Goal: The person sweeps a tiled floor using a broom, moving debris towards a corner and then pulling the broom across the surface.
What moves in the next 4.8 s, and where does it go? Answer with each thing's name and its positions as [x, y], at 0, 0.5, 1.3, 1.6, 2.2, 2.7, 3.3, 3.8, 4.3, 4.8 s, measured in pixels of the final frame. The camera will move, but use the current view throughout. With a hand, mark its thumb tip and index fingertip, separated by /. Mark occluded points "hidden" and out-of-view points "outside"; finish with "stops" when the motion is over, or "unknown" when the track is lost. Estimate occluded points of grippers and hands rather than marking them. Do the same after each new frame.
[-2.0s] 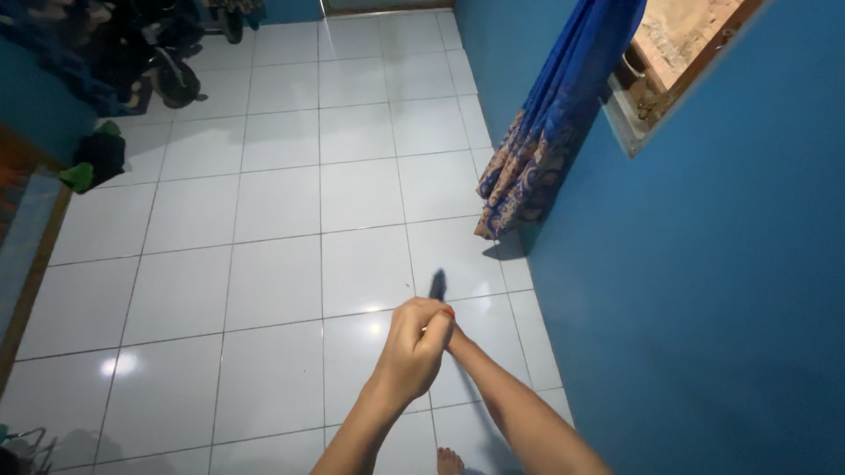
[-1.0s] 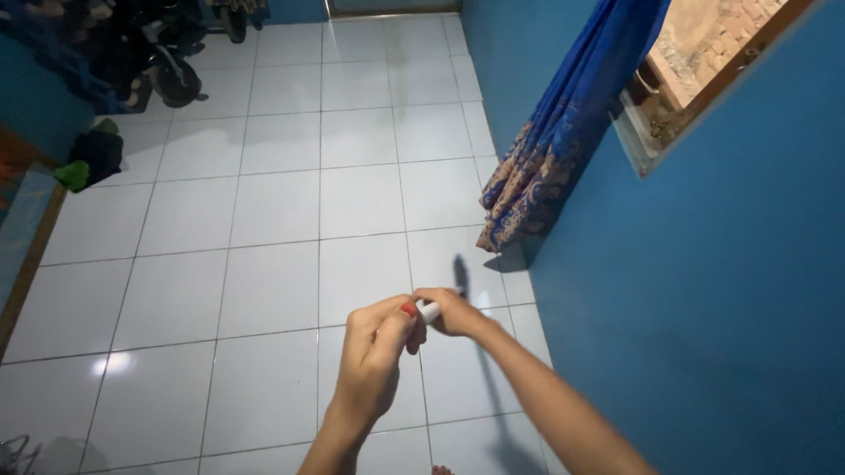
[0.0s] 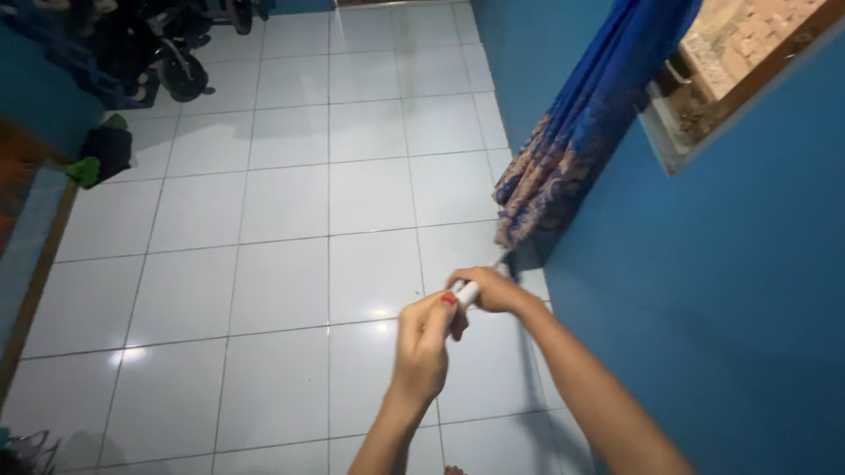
white-handled broom with blue bristles: [470, 290] [448, 269] [485, 330] [425, 312] [459, 375] [355, 423] [296, 425] [358, 471] [320, 385] [388, 365]
left hand: [443, 302]/[458, 331] [419, 300]/[427, 330] [447, 366]/[454, 393] [481, 367]/[485, 389] [417, 426]/[425, 442] outside outside outside outside [377, 434]/[367, 460]
right hand: [465, 302]/[449, 291] [419, 307]/[409, 295] [445, 354]/[434, 343] [419, 327]/[414, 323] [419, 384]/[415, 377] [362, 404]/[350, 398] [320, 431]/[311, 423] [340, 447]/[330, 444] [334, 400]/[329, 386] [376, 374]/[374, 372]

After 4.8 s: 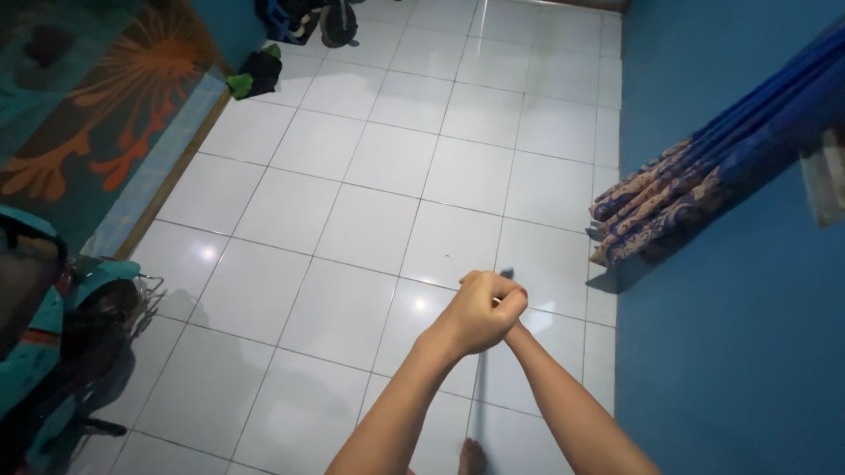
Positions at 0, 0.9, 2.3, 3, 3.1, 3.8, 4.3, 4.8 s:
white-handled broom with blue bristles: [504, 276] [512, 270] [402, 297] [348, 333] [357, 319] [266, 363] [317, 313] outside
left hand: [517, 298]/[498, 317] [573, 318]/[557, 335] [410, 325]/[417, 347] [359, 372]/[365, 391] [359, 369]/[356, 397] [237, 371]/[232, 409] [252, 372]/[259, 398] [162, 341]/[157, 384]
right hand: [470, 295]/[468, 294] [497, 292]/[490, 288] [400, 322]/[401, 322] [359, 348]/[371, 351] [368, 344]/[380, 342] [255, 387]/[257, 388] [321, 341]/[330, 335] [190, 427]/[196, 419]

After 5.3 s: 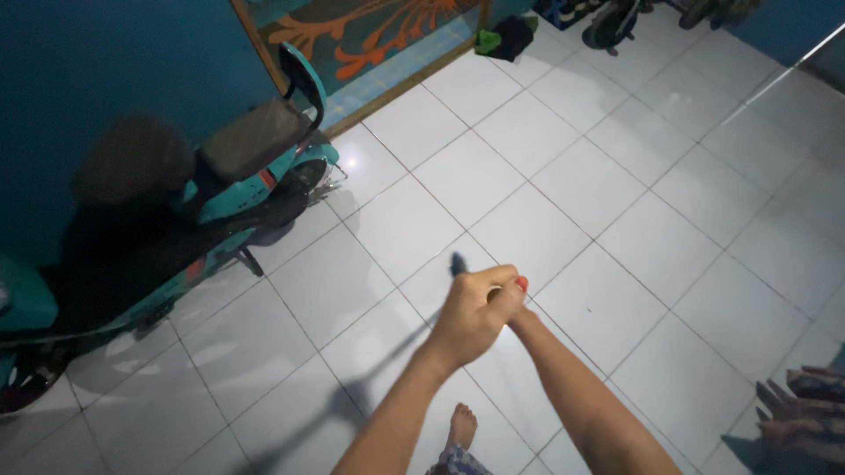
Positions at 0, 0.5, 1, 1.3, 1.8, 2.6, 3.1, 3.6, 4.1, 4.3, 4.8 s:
white-handled broom with blue bristles: [458, 267] [468, 225] [527, 231] [567, 228] [359, 230] [413, 145] [423, 184] [424, 190] [491, 236] [534, 238] [604, 383]
left hand: [522, 283]/[504, 307] [517, 197]/[495, 236] [561, 244]/[562, 259] [559, 215]/[544, 242] [476, 182]/[454, 207] [352, 93]/[326, 125] [388, 164]/[372, 185] [390, 125]/[373, 157] [493, 228]/[473, 240] [525, 225]/[501, 240] [632, 330]/[616, 346]
right hand: [472, 286]/[470, 291] [430, 249]/[420, 252] [490, 271]/[493, 266] [503, 254]/[509, 249] [367, 235]/[390, 253] [372, 197]/[383, 193] [392, 236]/[402, 226] [411, 210]/[416, 214] [464, 243]/[474, 255] [504, 240]/[519, 257] [574, 391]/[580, 396]

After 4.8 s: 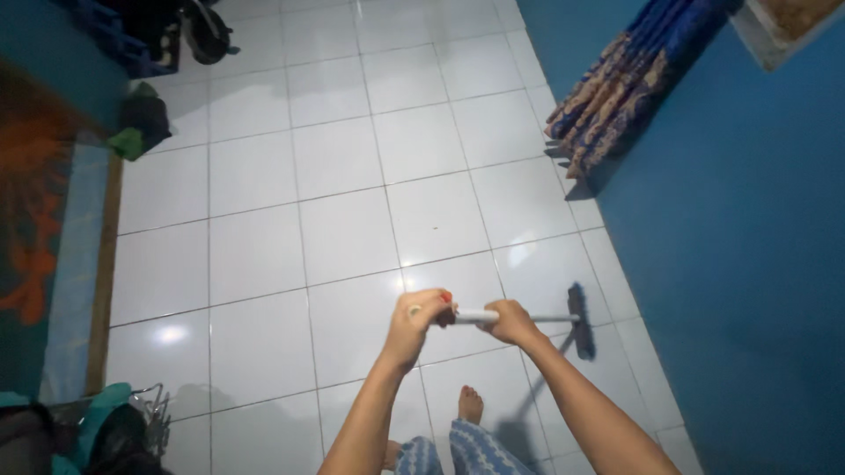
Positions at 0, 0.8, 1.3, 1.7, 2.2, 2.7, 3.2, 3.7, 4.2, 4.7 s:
white-handled broom with blue bristles: [481, 317] [463, 264] [516, 238] [504, 244] [474, 240] [405, 168] [388, 177] [364, 164] [350, 141] [312, 189]
left hand: [443, 296]/[450, 315] [432, 232]/[431, 279] [569, 274]/[543, 295] [519, 192]/[497, 230] [493, 223]/[460, 243] [362, 83]/[352, 124] [389, 140]/[371, 164] [329, 66]/[309, 102] [388, 147]/[361, 163] [321, 103]/[294, 123]
right hand: [479, 326]/[486, 323] [455, 275]/[461, 270] [479, 269]/[482, 268] [484, 250]/[495, 258] [448, 251]/[455, 250] [414, 194]/[421, 197] [380, 183]/[381, 193] [368, 194]/[380, 201] [358, 180]/[361, 180] [328, 178]/[336, 167]

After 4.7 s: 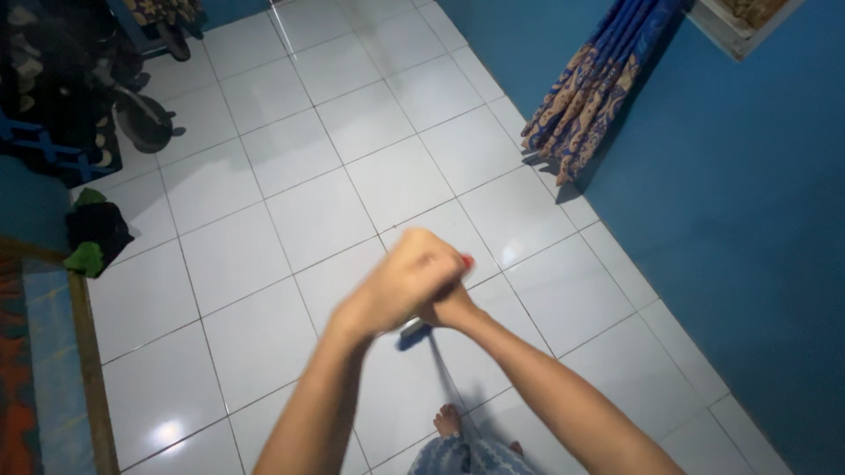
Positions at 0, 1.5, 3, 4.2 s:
white-handled broom with blue bristles: [416, 326] [475, 237] [625, 345] [731, 321]
left hand: [457, 266]/[424, 290] [555, 271]/[524, 285] [680, 312]/[647, 330] [775, 257]/[743, 272]
right hand: [398, 288]/[402, 272] [479, 247]/[471, 248] [588, 339]/[593, 346] [618, 293]/[619, 294]

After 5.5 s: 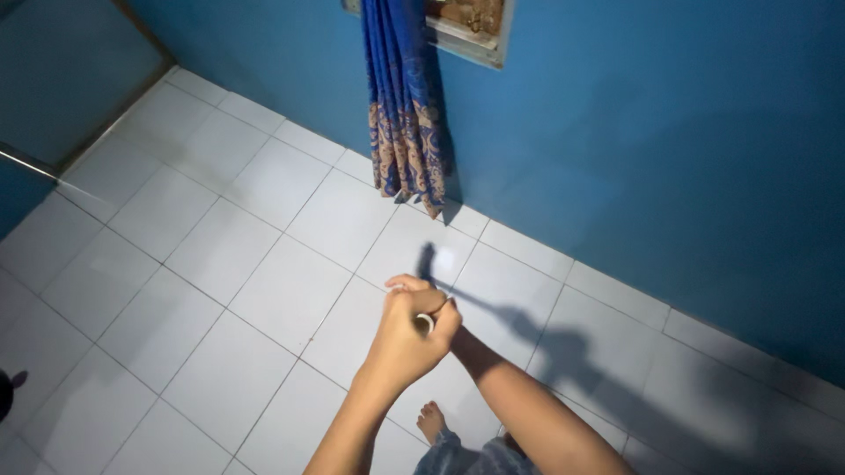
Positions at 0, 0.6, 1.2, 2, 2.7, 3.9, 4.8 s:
white-handled broom with blue bristles: [425, 269] [457, 322] [350, 259] [398, 294] [448, 273] [479, 251] [410, 213]
left hand: [454, 305]/[446, 325] [423, 304]/[421, 325] [357, 300]/[348, 320] [327, 291]/[317, 323] [408, 236]/[408, 263] [444, 210]/[453, 229] [402, 195]/[404, 226]
right hand: [401, 296]/[386, 292] [473, 325]/[455, 321] [331, 285]/[332, 283] [359, 311]/[360, 316] [455, 290]/[456, 289] [494, 266]/[484, 269] [400, 225]/[393, 218]

